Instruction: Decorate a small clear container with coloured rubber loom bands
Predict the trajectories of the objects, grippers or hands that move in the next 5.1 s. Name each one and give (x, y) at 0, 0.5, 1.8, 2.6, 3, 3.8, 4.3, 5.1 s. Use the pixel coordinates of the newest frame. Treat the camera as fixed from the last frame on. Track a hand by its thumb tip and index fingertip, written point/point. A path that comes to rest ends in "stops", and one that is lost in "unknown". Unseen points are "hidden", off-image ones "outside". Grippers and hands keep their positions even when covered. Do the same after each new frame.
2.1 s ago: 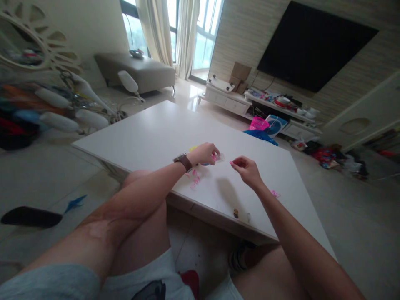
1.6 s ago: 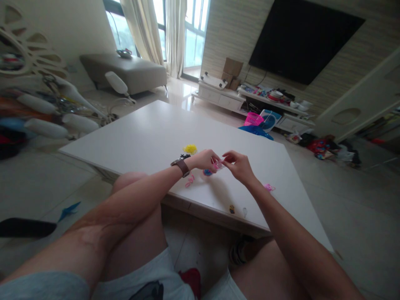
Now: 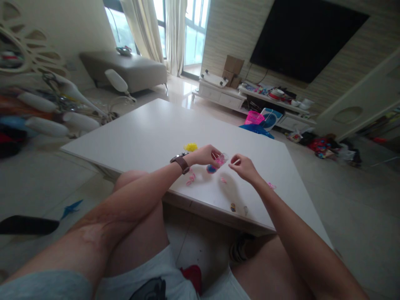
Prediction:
small clear container: (217, 163) (216, 161) (209, 146) (208, 146) (214, 155) (218, 164) (218, 167) (208, 139)
small bunch of pink loom bands: (191, 179) (191, 179) (191, 179) (201, 177) (230, 159) (225, 160) hidden hidden
left hand: (218, 167)/(222, 163) (217, 166)/(222, 161) (213, 147)/(212, 141) (210, 150)/(211, 143) (210, 161)/(216, 154) (218, 168)/(225, 162) (221, 173)/(223, 171) (212, 143)/(213, 136)
right hand: (229, 166)/(231, 165) (225, 176)/(226, 179) (196, 186)/(197, 177) (201, 176)/(200, 177) (232, 160)/(232, 161) (229, 160)/(226, 160) (218, 172)/(216, 172) (217, 164)/(219, 163)

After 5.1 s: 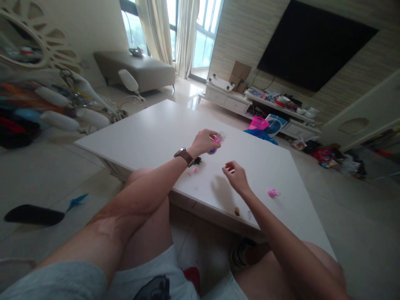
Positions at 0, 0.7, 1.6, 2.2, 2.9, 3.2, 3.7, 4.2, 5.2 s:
small clear container: (216, 142) (214, 138) (224, 166) (226, 168) (226, 167) (226, 172) (226, 173) (226, 171) (212, 134)
few pink loom bands: (196, 171) (190, 170) (233, 165) (236, 164) (235, 164) hidden hidden hidden hidden
left hand: (220, 147)/(221, 139) (217, 143)/(217, 134) (224, 171)/(229, 167) (229, 172)/(234, 167) (230, 172)/(234, 166) (229, 177)/(232, 174) (229, 178)/(234, 174) (227, 174)/(233, 170) (216, 137)/(215, 131)
right hand: (223, 167)/(225, 166) (193, 172)/(189, 173) (235, 165)/(235, 165) (237, 163)/(236, 164) (239, 164)/(234, 168) (230, 173)/(227, 177) (235, 168)/(230, 176) (238, 163)/(234, 168) (195, 162)/(194, 157)

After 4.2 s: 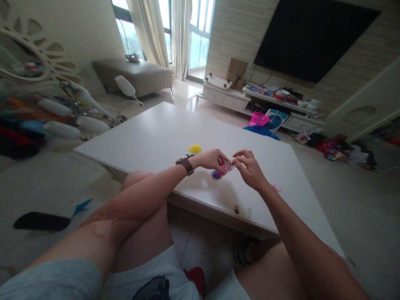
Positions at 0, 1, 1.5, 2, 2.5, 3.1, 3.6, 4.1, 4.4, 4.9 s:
small clear container: (222, 169) (206, 133) (205, 136) (218, 162) (220, 168) stops
bunch of black loom bands: hidden (192, 160) (203, 160) (233, 164) (229, 168) (229, 170) (228, 167) stops
left hand: (223, 172)/(229, 168) (210, 135)/(209, 129) (209, 138)/(209, 131) (216, 166)/(221, 160) (220, 172)/(225, 168) (221, 173)/(227, 171) (222, 172)/(229, 168) (224, 171)/(231, 166) stops
right hand: (233, 160)/(229, 165) (192, 162)/(191, 157) (205, 161)/(203, 160) (236, 165)/(234, 164) (231, 170)/(226, 170) (233, 169)/(228, 170) (233, 167)/(229, 170) (236, 170)/(233, 167) (236, 167)/(235, 169) (234, 166)/(234, 169)

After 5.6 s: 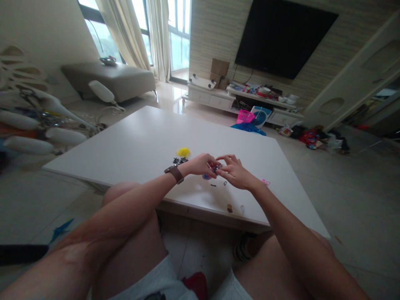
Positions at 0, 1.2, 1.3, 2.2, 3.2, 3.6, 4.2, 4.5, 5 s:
small clear container: (212, 169) (211, 163) (210, 161) (210, 159) (208, 161) (209, 167) stops
bunch of black loom bands: (216, 167) (213, 160) (212, 158) (212, 156) (209, 159) hidden hidden hidden hidden
few black loom bands: (224, 183) (224, 183) (224, 183) (224, 173) (215, 178) (221, 166) (220, 164) (220, 163) hidden
left hand: (217, 177)/(220, 174) (214, 169)/(218, 158) (212, 166)/(216, 156) (212, 165)/(215, 155) (210, 167)/(214, 157) (210, 172)/(216, 166) (214, 174)/(218, 168) stops
right hand: (216, 172)/(214, 177) (229, 165)/(228, 163) (226, 181)/(227, 170) (222, 175)/(222, 172) (217, 180)/(213, 180) (222, 166)/(223, 167) (221, 165)/(218, 165) stops

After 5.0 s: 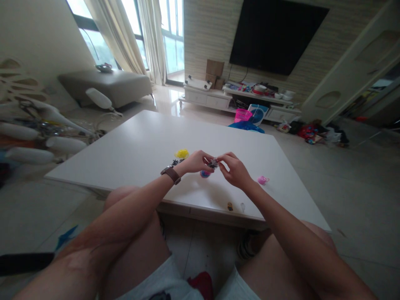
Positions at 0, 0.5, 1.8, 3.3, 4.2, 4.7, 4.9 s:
small clear container: (209, 167) (208, 167) (191, 140) (208, 163) (209, 164) (212, 166) (213, 165)
bunch of black loom bands: hidden hidden (184, 164) (214, 162) (213, 161) (216, 160) (216, 159)
left hand: (213, 171)/(217, 166) (213, 171)/(217, 164) (195, 140)/(192, 132) (209, 169)/(213, 160) (212, 169)/(215, 161) (215, 169)/(219, 161) (216, 168)/(219, 160)
right hand: (221, 164)/(216, 163) (218, 164)/(216, 163) (181, 168)/(181, 162) (218, 163)/(213, 164) (219, 160)/(213, 159) (219, 155)/(219, 153) (222, 154)/(220, 148)

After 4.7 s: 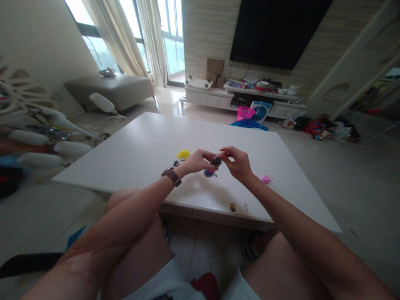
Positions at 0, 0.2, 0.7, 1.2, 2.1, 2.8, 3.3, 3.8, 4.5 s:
small clear container: (213, 166) (213, 165) (213, 165) (213, 166) (199, 151) (202, 156) (208, 164) (210, 169) (213, 172)
bunch of black loom bands: (217, 160) (216, 159) (216, 160) (216, 161) (201, 148) hidden hidden hidden hidden
black loom band: (216, 175) (216, 175) (216, 175) (216, 175) (214, 169) (213, 157) (215, 162) hidden hidden
small clump of black loom bands: (177, 163) (177, 163) (177, 163) (177, 163) (177, 163) (177, 163) (177, 163) (177, 163) (189, 168)
left hand: (216, 169)/(220, 161) (216, 168)/(220, 160) (217, 168)/(220, 160) (218, 170)/(220, 163) (204, 154)/(203, 148) (202, 163)/(206, 156) (207, 170)/(213, 162) (212, 171)/(215, 166) (188, 173)/(191, 170)
right hand: (220, 155)/(219, 152) (222, 154)/(220, 148) (220, 157)/(217, 150) (219, 157)/(215, 154) (215, 170)/(214, 171) (215, 160)/(215, 162) (216, 163)/(216, 165) (215, 167)/(214, 164) (215, 171)/(213, 161)

